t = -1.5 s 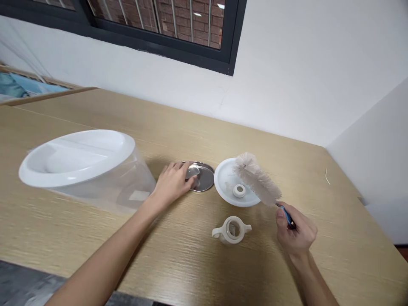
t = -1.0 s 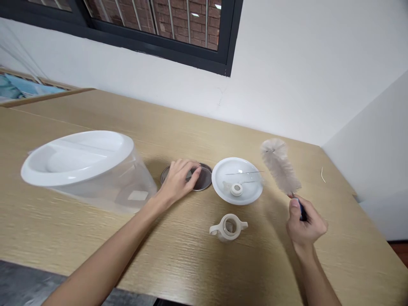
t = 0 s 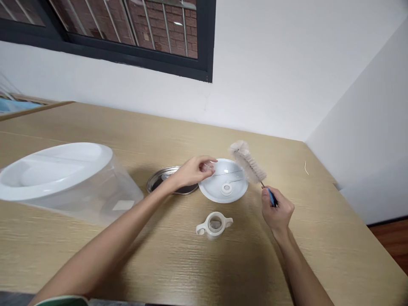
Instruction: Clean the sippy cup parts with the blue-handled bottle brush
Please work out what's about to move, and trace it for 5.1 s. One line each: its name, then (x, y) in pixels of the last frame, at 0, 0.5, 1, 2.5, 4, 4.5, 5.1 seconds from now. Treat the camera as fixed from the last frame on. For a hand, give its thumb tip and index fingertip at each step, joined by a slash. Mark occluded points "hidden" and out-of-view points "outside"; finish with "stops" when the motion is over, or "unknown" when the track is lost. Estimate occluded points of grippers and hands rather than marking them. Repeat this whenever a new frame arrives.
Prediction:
blue-handled bottle brush: (254, 172) (233, 187) (230, 189) (233, 187) (229, 191) stops
clear silicone spout: (207, 167) (199, 178) (194, 180) (186, 179) (186, 175) (188, 177) (189, 179)
left hand: (215, 173)/(217, 165) (198, 180)/(199, 174) (192, 178)/(193, 180) (183, 178)/(185, 180) (186, 178)/(186, 172) (186, 177)/(188, 174) (187, 179)/(189, 178)
right hand: (266, 192)/(263, 191) (247, 202)/(244, 198) (244, 202)/(242, 197) (246, 201)/(244, 196) (244, 204)/(242, 200) stops

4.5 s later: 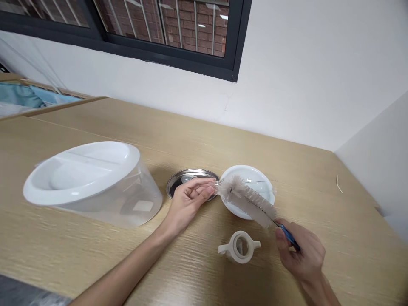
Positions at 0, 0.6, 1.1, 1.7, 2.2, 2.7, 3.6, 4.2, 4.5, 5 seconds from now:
blue-handled bottle brush: (258, 210) (259, 209) (258, 213) (266, 207) (263, 204) (266, 206) (267, 200) (261, 206) (259, 208) (263, 204)
clear silicone spout: (217, 187) (217, 189) (217, 192) (221, 195) (216, 186) (213, 184) (216, 187) stops
left hand: (215, 188)/(215, 182) (216, 189)/(215, 186) (217, 191)/(218, 188) (220, 195)/(220, 191) (211, 191)/(212, 184) (207, 189)/(208, 183) (211, 192)/(215, 185) (212, 194)/(218, 184) (212, 193)/(218, 185) (213, 193)/(216, 187)

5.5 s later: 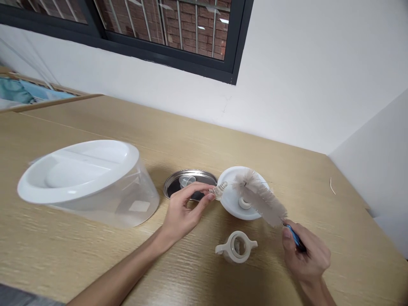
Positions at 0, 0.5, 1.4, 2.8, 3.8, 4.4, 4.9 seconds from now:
blue-handled bottle brush: (269, 206) (269, 206) (255, 215) (255, 213) (260, 207) (257, 210) (256, 211)
right hand: (286, 229)/(283, 226) (286, 230)/(283, 227) (276, 234)/(273, 228) (276, 233)/(273, 228) (281, 228)/(278, 223) (279, 229)/(277, 224) (279, 231)/(276, 226)

